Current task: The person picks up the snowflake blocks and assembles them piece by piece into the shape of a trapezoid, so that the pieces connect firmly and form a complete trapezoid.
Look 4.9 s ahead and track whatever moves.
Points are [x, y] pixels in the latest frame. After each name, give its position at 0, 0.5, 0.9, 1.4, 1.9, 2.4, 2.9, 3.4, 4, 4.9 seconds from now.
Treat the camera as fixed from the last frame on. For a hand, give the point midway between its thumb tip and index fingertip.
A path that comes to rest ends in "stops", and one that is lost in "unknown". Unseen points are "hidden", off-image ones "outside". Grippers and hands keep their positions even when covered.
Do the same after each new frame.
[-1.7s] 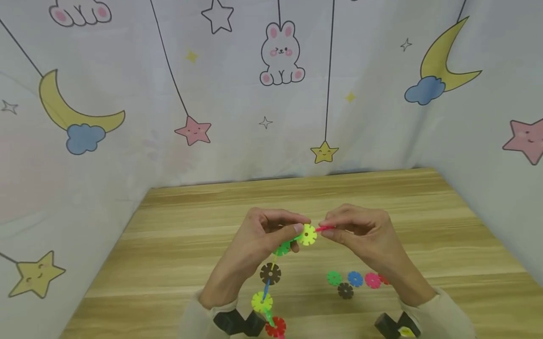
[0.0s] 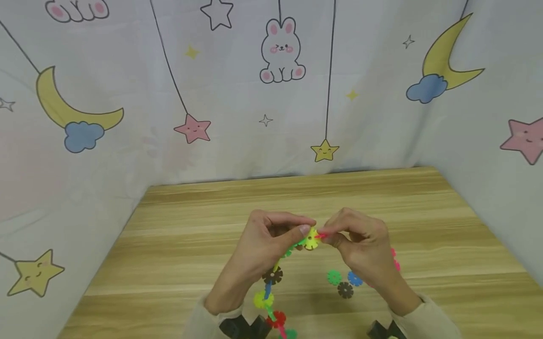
green snowflake block: [334, 278] [334, 278] [334, 278] [334, 278] [334, 278] [334, 276] [333, 271] [337, 257] [338, 235] [332, 231]
right hand: [315, 235] [313, 238] [310, 239] [327, 241] [329, 259] [322, 271] [323, 265] [328, 252] [329, 230] [323, 226]

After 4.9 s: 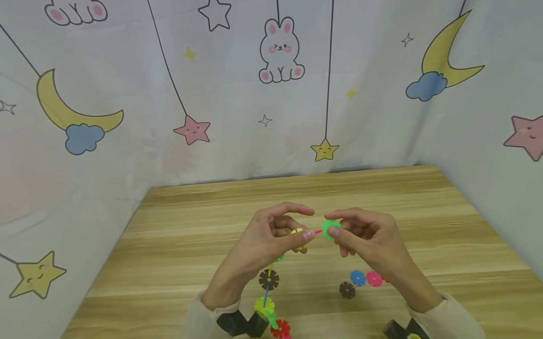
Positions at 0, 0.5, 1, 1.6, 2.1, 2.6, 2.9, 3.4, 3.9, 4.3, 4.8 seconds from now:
multicolored snowflake block chain: [269, 280] [268, 279] [268, 281] [269, 284] [271, 285] [293, 299] [293, 302] [293, 301] [293, 299] stops
pink snowflake block: [316, 232] [316, 231] [318, 235] [319, 241] [319, 237] [315, 259] [309, 256] [308, 253] [307, 252] [306, 253] [304, 249]
green snowflake block: [331, 230] [329, 229] [328, 232] [328, 236] [327, 234] [324, 247] [317, 244] [315, 240] [316, 239] [314, 239] [311, 235]
pink snowflake block: [389, 251] [389, 251] [389, 251] [389, 251] [389, 251] [389, 251] [389, 251] [389, 251] [389, 251] [388, 248] [362, 244]
left hand: [309, 223] [308, 223] [311, 226] [314, 230] [312, 227] [318, 234] [314, 231] [311, 227] [311, 228] [310, 227] [306, 226]
right hand: [324, 225] [322, 225] [321, 229] [319, 233] [322, 219] [320, 222] [334, 220] [376, 224] [377, 240] [374, 238] [352, 241]

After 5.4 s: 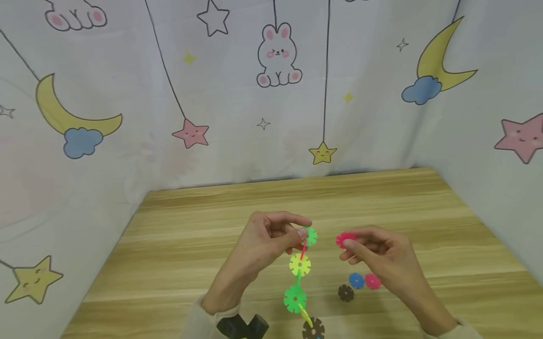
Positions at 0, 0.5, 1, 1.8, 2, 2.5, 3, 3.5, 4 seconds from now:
multicolored snowflake block chain: [295, 299] [296, 293] [295, 291] [303, 288] [305, 288] [311, 290] [312, 295] [319, 298] [310, 294]
pink snowflake block: [303, 251] [301, 245] [301, 244] [303, 240] [304, 241] [305, 242] [304, 249] [308, 252] [300, 247]
green snowflake block: [310, 236] [306, 230] [306, 229] [305, 225] [305, 226] [305, 226] [298, 228] [301, 231] [297, 227]
pink snowflake block: [346, 240] [329, 237] [321, 240] [315, 235] [313, 235] [311, 234] [312, 241] [315, 244] [310, 240]
right hand: [339, 240] [324, 239] [318, 243] [309, 240] [307, 241] [308, 239] [306, 245] [321, 239] [367, 233]

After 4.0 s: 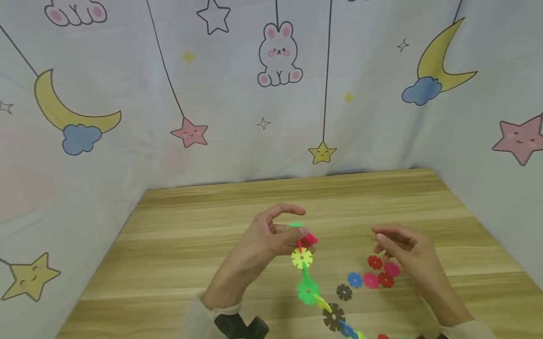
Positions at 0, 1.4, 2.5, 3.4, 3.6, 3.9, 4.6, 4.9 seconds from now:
pink snowflake block: [300, 246] [297, 242] [297, 239] [298, 245] [300, 246] [296, 249] [286, 258] [289, 260]
green snowflake block: [296, 226] [294, 223] [292, 221] [292, 224] [294, 225] [293, 222] [279, 236] [280, 239]
red snowflake block: [375, 262] [359, 244] [323, 235] [318, 236] [318, 236] [315, 235] [306, 246] [307, 247]
left hand: [301, 223] [300, 217] [301, 219] [302, 223] [303, 224] [305, 221] [302, 239] [302, 241]
right hand: [366, 233] [350, 240] [316, 231] [311, 235] [311, 235] [308, 232] stops

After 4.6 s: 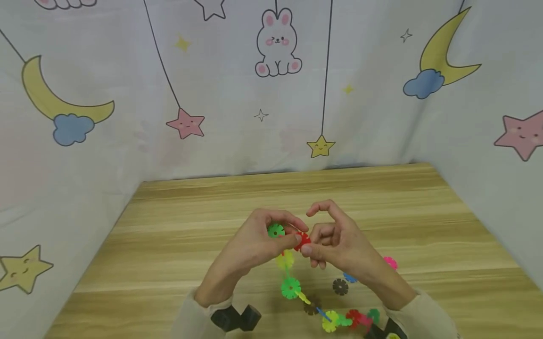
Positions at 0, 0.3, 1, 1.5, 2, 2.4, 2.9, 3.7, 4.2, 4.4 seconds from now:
multicolored snowflake block chain: [299, 294] [305, 293] [298, 296] [298, 296] [299, 298] [298, 297] [290, 301] [290, 297] [290, 292] [292, 285]
pink snowflake block: [282, 252] [285, 254] [279, 252] [278, 252] [279, 253] [278, 251] [268, 255] [266, 249] [270, 248] [265, 243]
green snowflake block: [276, 231] [276, 233] [272, 229] [272, 228] [272, 229] [270, 229] [261, 233] [258, 226] [261, 226] [262, 224]
red snowflake block: [302, 241] [303, 242] [299, 242] [298, 242] [299, 242] [298, 241] [288, 244] [287, 237] stops
pink snowflake block: [389, 264] [389, 264] [389, 264] [389, 264] [391, 263] [378, 249] [330, 244] [307, 234] [303, 233] [298, 230]
left hand: [298, 234] [299, 235] [297, 232] [296, 232] [297, 232] [296, 231] [288, 233] [286, 225] [290, 224] [290, 222]
right hand: [300, 229] [302, 227] [355, 223] [379, 248] [378, 255] [364, 245] [324, 241] [299, 237] [295, 236] [293, 234]

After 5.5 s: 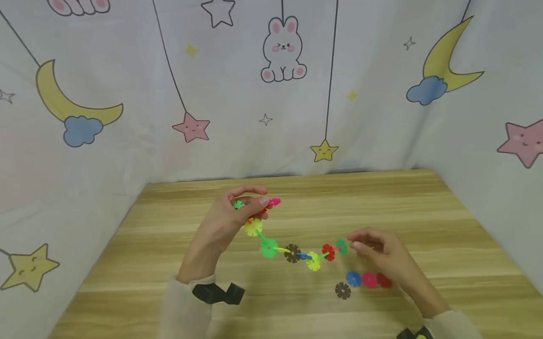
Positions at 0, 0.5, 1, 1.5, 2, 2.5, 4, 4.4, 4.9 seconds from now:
multicolored snowflake block chain: [280, 250] [278, 243] [281, 246] [282, 249] [287, 257] [288, 261] [280, 265] [271, 255] [269, 254]
pink snowflake block: [249, 221] [248, 217] [250, 220] hidden hidden hidden [257, 255] [248, 248] [246, 245]
green snowflake block: [238, 205] [234, 204] [238, 205] [242, 206] [248, 210] [253, 212] [245, 252] [235, 245] [233, 244]
red snowflake block: [261, 211] [257, 207] [261, 210] [266, 213] [272, 211] [275, 214] [267, 235] [256, 227] [253, 226]
pink snowflake block: [273, 202] [268, 198] [272, 200] [278, 204] [285, 209] [289, 214] [277, 226] [266, 217] [263, 215]
red snowflake block: [384, 280] [383, 278] [381, 264] [346, 225] [305, 210] [302, 212] [287, 218] [275, 209] [271, 208]
left hand: [264, 198] [259, 194] [264, 196] [267, 200] [274, 204] [281, 207] [280, 213] [267, 205] [266, 204]
right hand: [345, 237] [368, 267] [366, 259] [338, 223] [299, 207] [294, 206] [320, 209] [341, 258] [344, 275]

